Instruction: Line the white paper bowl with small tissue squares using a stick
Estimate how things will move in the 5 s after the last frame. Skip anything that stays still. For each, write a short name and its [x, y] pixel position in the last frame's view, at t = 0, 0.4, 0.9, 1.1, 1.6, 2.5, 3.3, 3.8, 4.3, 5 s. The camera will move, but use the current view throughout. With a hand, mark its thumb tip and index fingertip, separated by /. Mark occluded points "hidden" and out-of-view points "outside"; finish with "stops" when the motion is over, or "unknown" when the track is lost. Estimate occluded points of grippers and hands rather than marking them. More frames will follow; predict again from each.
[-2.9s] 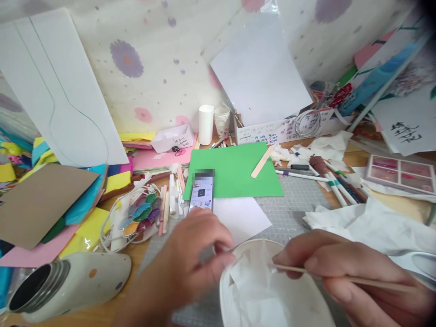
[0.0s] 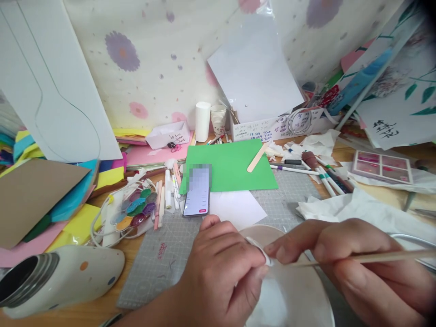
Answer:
long wooden stick: [361, 259] [376, 254] [366, 246] [373, 247] [358, 251] [363, 258] [354, 243] [360, 254] [366, 264] [365, 258]
small white tissue square: [262, 252] [267, 264] [267, 258] [262, 249] [258, 246] [257, 251] [259, 247] [258, 248] [258, 245] [261, 253]
left hand: [254, 259]/[260, 279] [256, 254]/[259, 277] [256, 250]/[260, 271] [254, 242]/[258, 262] [251, 235]/[254, 254] [248, 237]/[255, 256] [246, 234]/[249, 241] [245, 234]/[250, 243] [241, 232]/[249, 248] [241, 236]/[248, 252]
right hand: [338, 276]/[319, 267] [338, 263]/[327, 270] [332, 254]/[322, 258] [328, 256]/[319, 257] [323, 255]/[311, 254] [318, 264]/[307, 265] [314, 249]/[303, 248] [316, 262]/[300, 256] [306, 270]/[294, 263] [316, 264]/[306, 262]

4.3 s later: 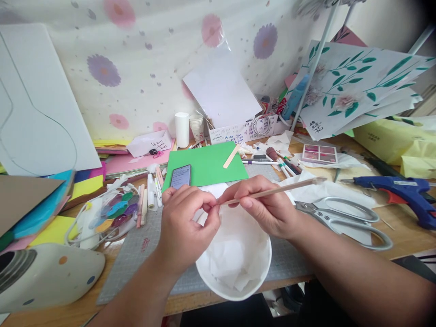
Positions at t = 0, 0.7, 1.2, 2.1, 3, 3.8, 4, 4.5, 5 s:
long wooden stick: [271, 192] [269, 187] [277, 191] [273, 171] [285, 150] [277, 151] [277, 151] [279, 152] [276, 155]
small white tissue square: [217, 203] [219, 208] [217, 197] [221, 195] [233, 180] [232, 186] [231, 187] [232, 188] [232, 191]
small white tissue square: hidden hidden hidden [214, 201] hidden [178, 235] [176, 232] [159, 209] [159, 227]
right hand: [241, 204]/[236, 205] [245, 198]/[242, 200] [245, 204]/[240, 209] [253, 181]/[248, 184] [270, 156]/[271, 161] [265, 159]/[261, 163] [265, 160]/[261, 164] [267, 159]/[263, 165] [263, 165]/[260, 167]

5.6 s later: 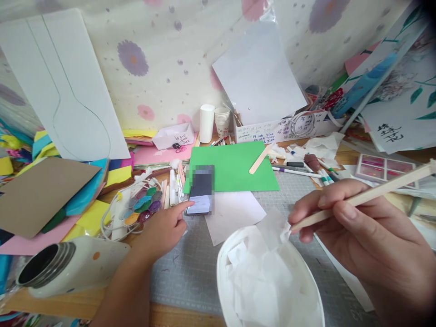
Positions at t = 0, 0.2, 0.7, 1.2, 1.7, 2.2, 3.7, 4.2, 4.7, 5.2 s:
long wooden stick: [361, 198] [362, 199] [369, 199] [374, 198] [377, 188] hidden hidden hidden hidden hidden
small white tissue square: [276, 229] [276, 229] [277, 229] [277, 229] [289, 219] hidden hidden hidden hidden hidden
small white tissue square: [184, 232] [184, 233] [181, 232] [183, 239] [193, 224] [274, 173] [272, 186] stops
left hand: [180, 220]/[193, 204] [180, 221]/[194, 204] [179, 219]/[190, 202] [180, 227]/[196, 209] [200, 220]/[200, 220] [289, 206]/[307, 193] unknown
right hand: [330, 204]/[327, 209] [332, 205]/[330, 211] [339, 206]/[336, 210] [338, 207]/[335, 213] [353, 188]/[343, 195] unknown

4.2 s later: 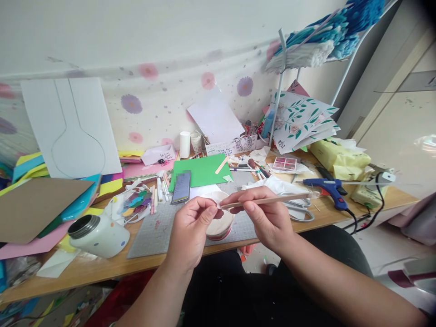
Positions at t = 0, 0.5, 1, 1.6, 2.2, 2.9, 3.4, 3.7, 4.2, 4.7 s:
long wooden stick: [268, 201] [262, 197] [252, 190] [244, 171] [247, 172] [286, 206] [263, 198] [263, 196] [260, 201] [251, 208]
small white tissue square: [219, 205] [217, 205] [214, 201] [217, 185] [217, 188] [236, 222] [225, 215] [224, 211] [217, 212] [212, 216]
left hand: [217, 204]/[215, 209] [216, 203]/[214, 208] [213, 201]/[213, 206] [172, 207]/[176, 200] [171, 206]/[174, 201] [229, 223]/[228, 226] [220, 216]/[220, 218] [219, 214]/[220, 214] [216, 213]/[216, 216] [211, 217]/[213, 219]
right hand: [246, 203]/[240, 206] [242, 200]/[237, 203] [236, 195]/[231, 195] [239, 173]/[236, 173] [239, 174]/[237, 176] [270, 208]/[264, 212] [251, 200]/[248, 203] [250, 199]/[246, 202] [241, 206]/[236, 208] [235, 211]/[230, 211]

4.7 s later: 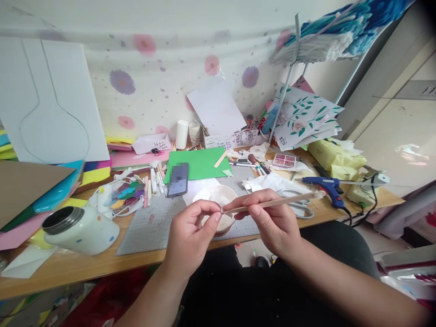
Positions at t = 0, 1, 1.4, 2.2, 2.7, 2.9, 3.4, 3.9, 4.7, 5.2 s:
long wooden stick: [271, 203] [263, 193] [264, 188] [250, 175] [255, 163] [257, 162] [265, 162] [263, 164] [261, 164] [265, 168]
small white tissue square: [222, 212] [218, 207] [220, 202] [213, 189] [222, 178] [223, 176] [228, 178] [227, 182] [219, 176] [218, 167]
left hand: [218, 212]/[221, 215] [218, 210]/[217, 212] [220, 207]/[220, 211] [195, 200]/[199, 199] [169, 193]/[174, 189] [176, 185]/[179, 185] [223, 182]/[226, 185] [223, 188]/[222, 190] [215, 181]/[216, 183] [215, 179]/[216, 182]
right hand: [252, 207]/[245, 207] [246, 198]/[240, 198] [246, 195]/[240, 193] [235, 181]/[230, 179] [244, 167]/[240, 167] [245, 166]/[242, 166] [256, 162]/[253, 166] [253, 166]/[249, 170] [240, 171]/[234, 169] [242, 174]/[235, 169]

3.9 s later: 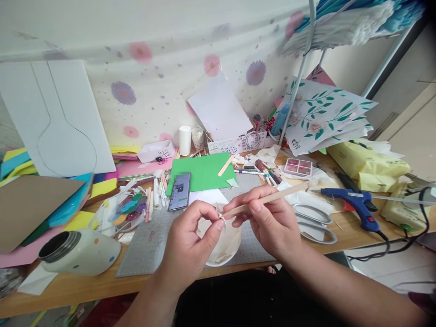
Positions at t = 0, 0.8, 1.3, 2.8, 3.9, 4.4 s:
long wooden stick: [266, 200] [262, 198] [267, 205] [263, 198] [255, 195] [260, 183]
small white tissue square: [221, 217] [213, 206] [213, 194] [212, 202] hidden hidden
left hand: [219, 219]/[217, 222] [211, 208]/[212, 211] [211, 205]/[212, 208] [211, 207]/[210, 213] [189, 218]/[191, 222] [174, 208]/[178, 200]
right hand: [252, 202]/[248, 205] [237, 204]/[229, 202] [239, 208]/[229, 205] [239, 203]/[232, 200] [239, 204]/[235, 206] [249, 185]/[245, 186]

